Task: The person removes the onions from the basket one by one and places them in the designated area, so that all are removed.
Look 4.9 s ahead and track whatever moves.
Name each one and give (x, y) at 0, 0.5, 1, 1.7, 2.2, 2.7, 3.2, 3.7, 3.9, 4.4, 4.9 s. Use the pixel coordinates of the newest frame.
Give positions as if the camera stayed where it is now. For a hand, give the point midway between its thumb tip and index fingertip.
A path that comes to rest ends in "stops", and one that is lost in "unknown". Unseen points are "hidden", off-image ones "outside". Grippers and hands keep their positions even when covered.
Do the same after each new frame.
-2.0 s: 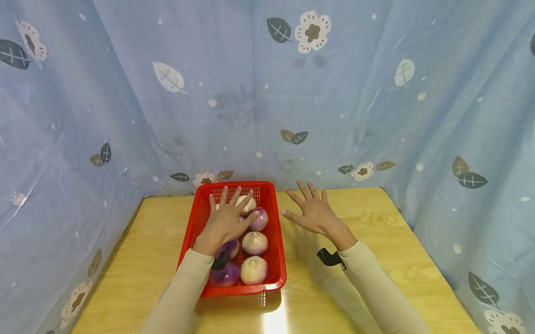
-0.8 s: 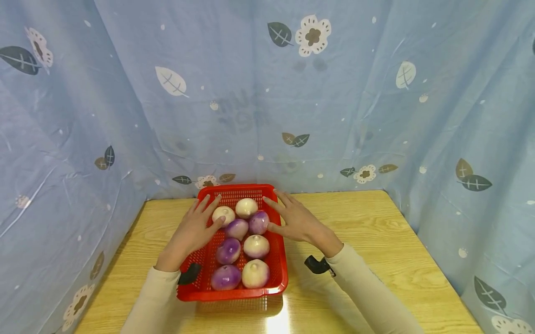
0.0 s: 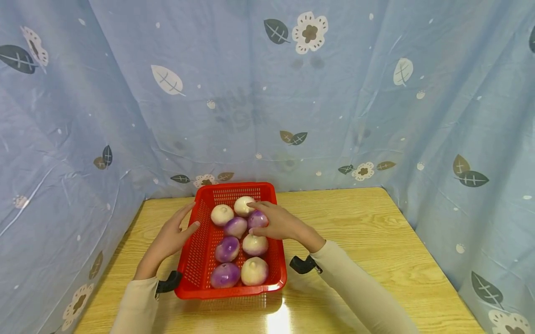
white-topped onion with purple base: (255, 244) (255, 244) (255, 244) (251, 244) (248, 243) (246, 232) (259, 221) (277, 214) (284, 214) (300, 211) (309, 210)
left hand: (196, 213) (188, 226) (191, 235) stops
right hand: (249, 219) (242, 226) (241, 233) (243, 244) (241, 242) (240, 228) (255, 215) (274, 209) (281, 208) (299, 205) (308, 205)

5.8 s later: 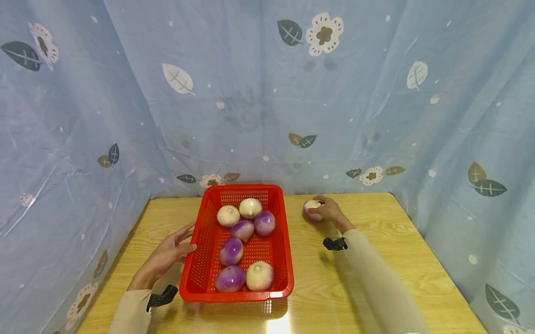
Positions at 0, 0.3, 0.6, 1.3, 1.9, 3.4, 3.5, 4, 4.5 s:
right hand: (312, 205) (311, 206) (315, 200) (307, 190) (284, 199) (230, 245) (229, 248) (223, 254) (220, 254)

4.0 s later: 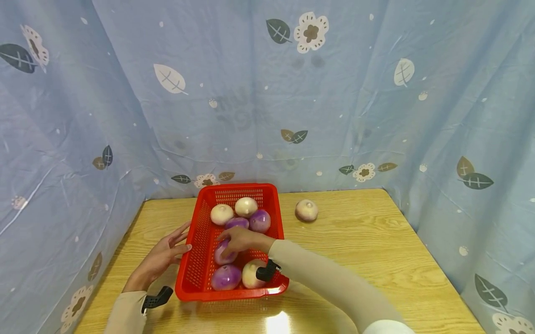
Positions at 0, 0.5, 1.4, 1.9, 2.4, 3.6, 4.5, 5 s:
purple onion with pale underside: (226, 252) (222, 252) (218, 234) (237, 220) (264, 209) (314, 197) (329, 203) (331, 206)
right hand: (219, 253) (215, 253) (215, 233) (237, 218) (266, 207) (316, 194) (330, 199) (331, 203)

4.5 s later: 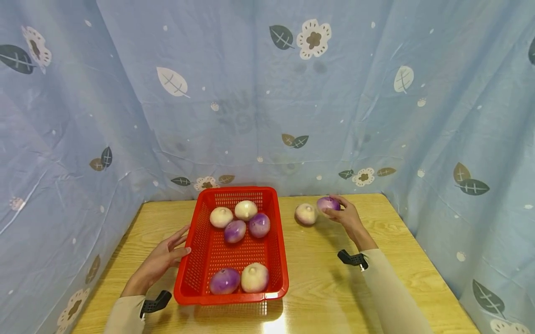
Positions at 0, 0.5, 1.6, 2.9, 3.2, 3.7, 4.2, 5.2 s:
right hand: (329, 203) (330, 207) (334, 201) (295, 196) (280, 204) (255, 212) (241, 217) (232, 224)

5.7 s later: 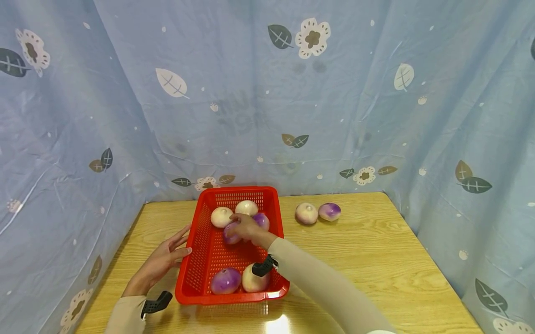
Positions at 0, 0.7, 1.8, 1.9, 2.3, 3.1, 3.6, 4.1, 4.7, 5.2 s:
purple onion: (233, 233) (230, 235) (235, 223) (239, 220) (256, 217) (287, 215) (312, 215) (334, 210) (351, 210) (356, 209)
right hand: (228, 228) (224, 232) (231, 221) (236, 219) (255, 214) (287, 213) (313, 213) (337, 206) (354, 207) (358, 206)

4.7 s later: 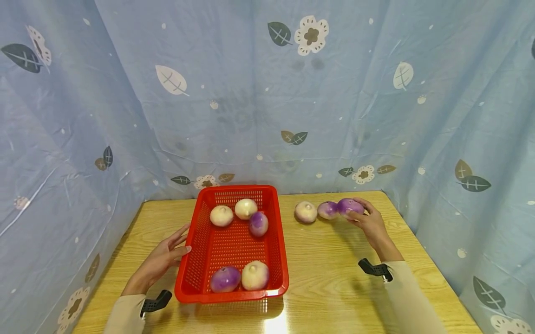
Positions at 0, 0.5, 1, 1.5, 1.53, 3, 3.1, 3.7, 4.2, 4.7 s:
right hand: (353, 206) (357, 205) (353, 205) (350, 206) (350, 207) (348, 193) (344, 193) (318, 193) (294, 203) (272, 216)

